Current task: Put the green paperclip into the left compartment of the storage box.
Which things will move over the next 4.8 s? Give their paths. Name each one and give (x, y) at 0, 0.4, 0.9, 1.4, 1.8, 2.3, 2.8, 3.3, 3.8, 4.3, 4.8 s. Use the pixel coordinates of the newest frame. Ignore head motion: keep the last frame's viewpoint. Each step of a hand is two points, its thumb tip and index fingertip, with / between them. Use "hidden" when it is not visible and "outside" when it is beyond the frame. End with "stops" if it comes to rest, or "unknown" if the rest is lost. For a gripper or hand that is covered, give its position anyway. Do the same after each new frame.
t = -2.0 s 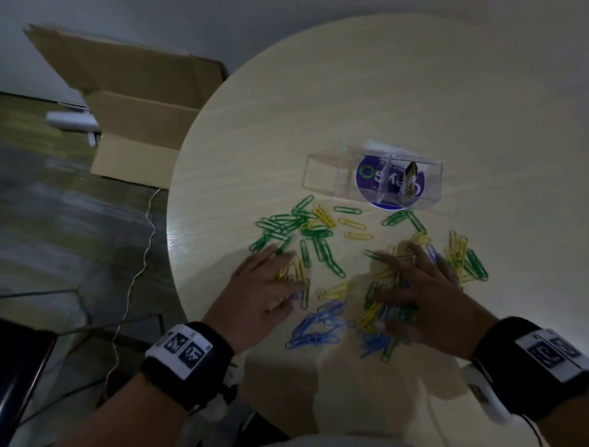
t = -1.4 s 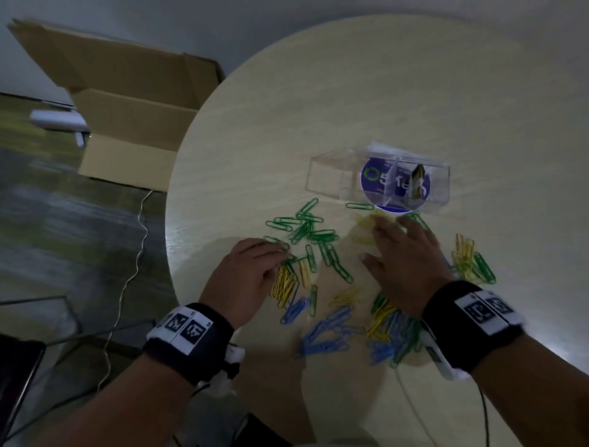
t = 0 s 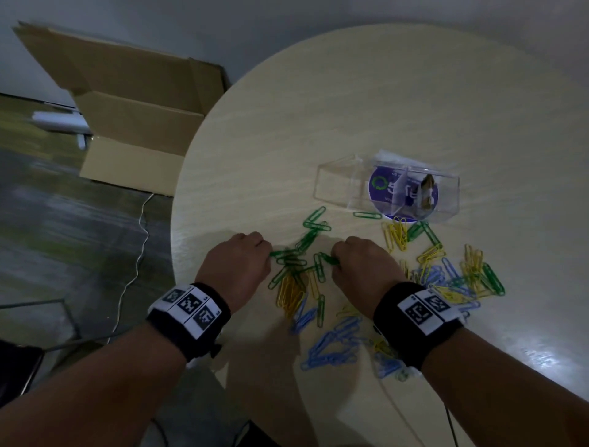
bunch of green paperclips: (274, 253) (323, 204) (363, 190) (363, 190) hidden hidden hidden hidden hidden hidden hidden
bunch of green paperclips: (329, 259) (369, 215) hidden hidden hidden hidden hidden hidden hidden hidden hidden
green paperclip: (367, 215) (367, 215) (367, 215) (354, 234) (340, 234) hidden hidden hidden hidden hidden hidden
bunch of green paperclips: hidden hidden hidden (277, 260) (274, 260) (253, 256) (289, 262) (274, 259) (282, 257) (352, 176) hidden
bunch of green paperclips: (317, 220) (317, 220) (317, 220) (317, 220) (317, 220) (316, 237) (336, 230) (309, 245) (328, 240) (407, 184) hidden
left hand: (263, 263)/(260, 263) (325, 211)/(320, 212) (344, 175)/(343, 174) (268, 260)/(272, 258) (268, 267)/(269, 267) (251, 263)/(254, 246) (290, 259)/(291, 250) (280, 261)/(279, 252) (283, 261)/(281, 258) (354, 177)/(347, 190) (339, 227)/(346, 224)
right hand: (336, 263)/(337, 256) (384, 226)/(383, 223) (413, 186)/(404, 188) (366, 249)/(365, 243) (348, 239)/(346, 236) (329, 240)/(327, 240) (342, 233)/(339, 225) (316, 249)/(316, 240) (327, 244)/(329, 240) (409, 187)/(406, 187) (408, 236)/(407, 223)

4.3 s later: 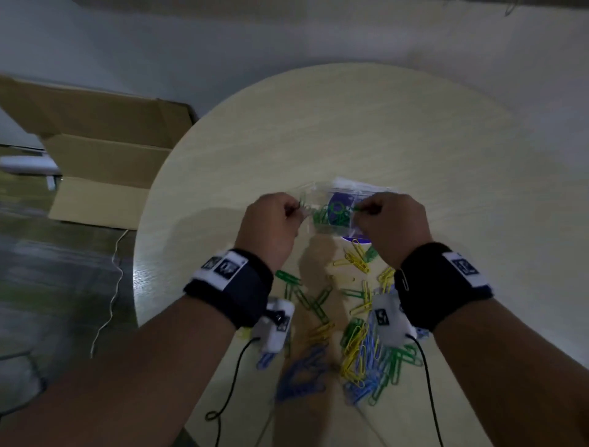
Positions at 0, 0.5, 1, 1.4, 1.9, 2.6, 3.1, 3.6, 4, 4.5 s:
bunch of green paperclips: hidden hidden (288, 296) (279, 259) (283, 266) (339, 278) (328, 258) (316, 237) hidden hidden
bunch of green paperclips: (378, 252) (378, 252) (378, 252) (381, 256) (360, 267) (373, 277) (369, 276) (388, 228) hidden hidden
left hand: (305, 207)/(300, 220) (296, 256)/(303, 251) (286, 290)/(296, 268) (274, 264)/(277, 253) (282, 271)/(280, 265) (340, 282)/(331, 277) (313, 291)/(320, 283) (318, 236)/(318, 228) (309, 207)/(308, 196) (266, 342)/(261, 300)
right hand: (357, 212)/(355, 213) (362, 258)/(361, 245) (353, 322)/(345, 301) (393, 267)/(392, 262) (373, 279)/(368, 279) (376, 283)/(374, 276) (369, 283)/(362, 276) (385, 240)/(384, 230) (364, 213)/(362, 198) (331, 358)/(336, 301)

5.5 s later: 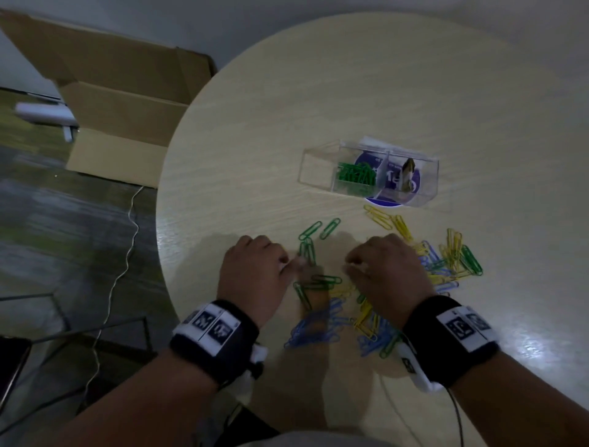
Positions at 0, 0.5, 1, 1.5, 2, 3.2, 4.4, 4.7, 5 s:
bunch of green paperclips: (306, 252) (299, 246) (303, 235) (316, 231) (303, 274) hidden hidden hidden hidden
bunch of green paperclips: (321, 282) (344, 267) (333, 229) (344, 240) (352, 249) hidden hidden hidden hidden
bunch of green paperclips: hidden hidden hidden hidden hidden (412, 326) (400, 338) (405, 342) (399, 345)
left hand: (299, 260)/(281, 270) (292, 254)/(288, 250) (289, 249)/(290, 242) (305, 235)/(308, 229) (295, 274)/(302, 273) (339, 216)/(345, 212) (344, 286)/(355, 263) (335, 311)/(343, 274) (369, 342)/(393, 322)
right hand: (351, 267)/(354, 267) (356, 270)/(353, 264) (343, 226)/(332, 217) (344, 250)/(349, 240) (358, 252)/(353, 246) (422, 211)/(413, 205) (402, 311)/(398, 274) (419, 318)/(434, 280) (411, 384)/(409, 333)

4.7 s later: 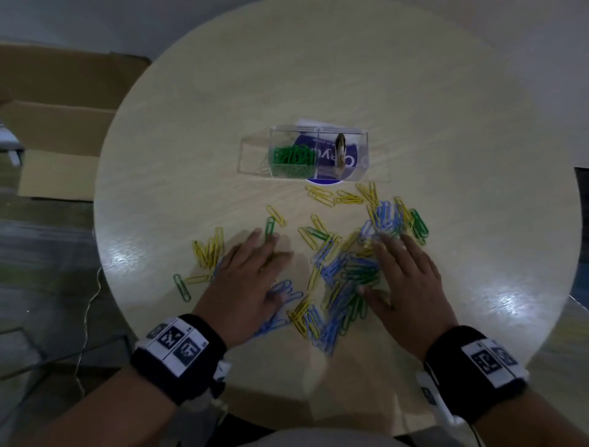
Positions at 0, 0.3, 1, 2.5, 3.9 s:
bunch of green paperclips: (361, 271) (361, 271) (356, 265) (373, 289) hidden
left hand: (284, 293)/(289, 255) (320, 317)/(342, 294) (318, 303)/(327, 284) (330, 273)/(338, 265) (264, 173)/(270, 171)
right hand: (363, 286)/(376, 248) (364, 350)/(359, 302) (389, 297)/(380, 280) (389, 306)/(382, 288) (324, 180)/(316, 171)

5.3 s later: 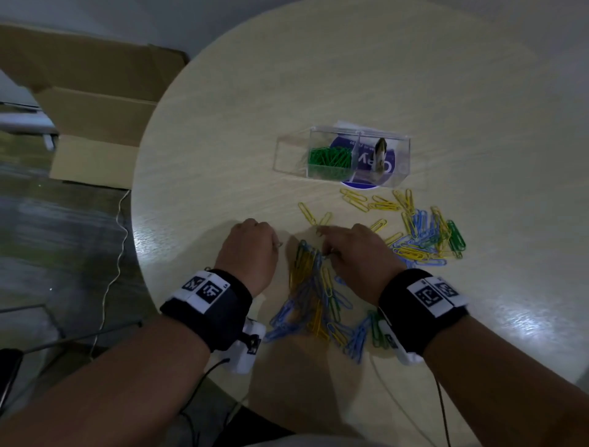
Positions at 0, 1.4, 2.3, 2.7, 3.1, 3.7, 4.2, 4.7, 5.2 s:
bunch of green paperclips: (378, 330) (402, 296) hidden hidden hidden hidden hidden hidden hidden
green paperclip: hidden hidden (328, 204) (328, 204) (330, 205) (349, 315) (337, 281) hidden hidden
left hand: (274, 243)/(275, 246) (281, 226)/(277, 221) (303, 180)/(313, 172) (293, 302)/(299, 293) (315, 206)/(320, 202) (337, 313)/(338, 311) (326, 280)/(327, 280) (317, 293)/(319, 290) (319, 296)/(324, 294)
right hand: (338, 256)/(328, 257) (406, 310)/(404, 303) (398, 203)/(389, 196) (404, 342)/(394, 328) (399, 320)/(399, 305) (400, 341)/(393, 334) (402, 341)/(403, 336) (381, 346)/(381, 336) (388, 342)/(384, 337)

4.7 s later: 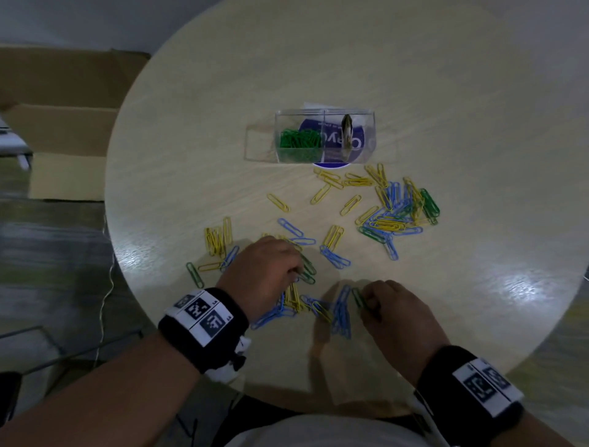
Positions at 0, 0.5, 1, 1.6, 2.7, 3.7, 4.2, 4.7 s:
green paperclip: (358, 299) (360, 299) (362, 303) (356, 275) (333, 132) hidden hidden hidden
green paperclip: (194, 275) (194, 275) (194, 275) (190, 262) (275, 115) hidden hidden hidden
bunch of green paperclips: (430, 204) (430, 204) (430, 204) (430, 204) (430, 204) (430, 204) (428, 202) (430, 227)
left hand: (299, 274)/(301, 271) (302, 277)/(306, 275) (308, 275)/(309, 261) (193, 265)/(189, 268) (277, 124)/(273, 131) (311, 238)/(325, 222) (336, 226)/(338, 227) (333, 222)/(331, 223)
right hand: (365, 317)/(365, 307) (372, 312)/(367, 308) (373, 319)/(373, 316) (365, 295)/(364, 287) (333, 139)/(334, 138) (384, 259)/(381, 233) (430, 213)/(430, 205) (434, 237)/(433, 227)

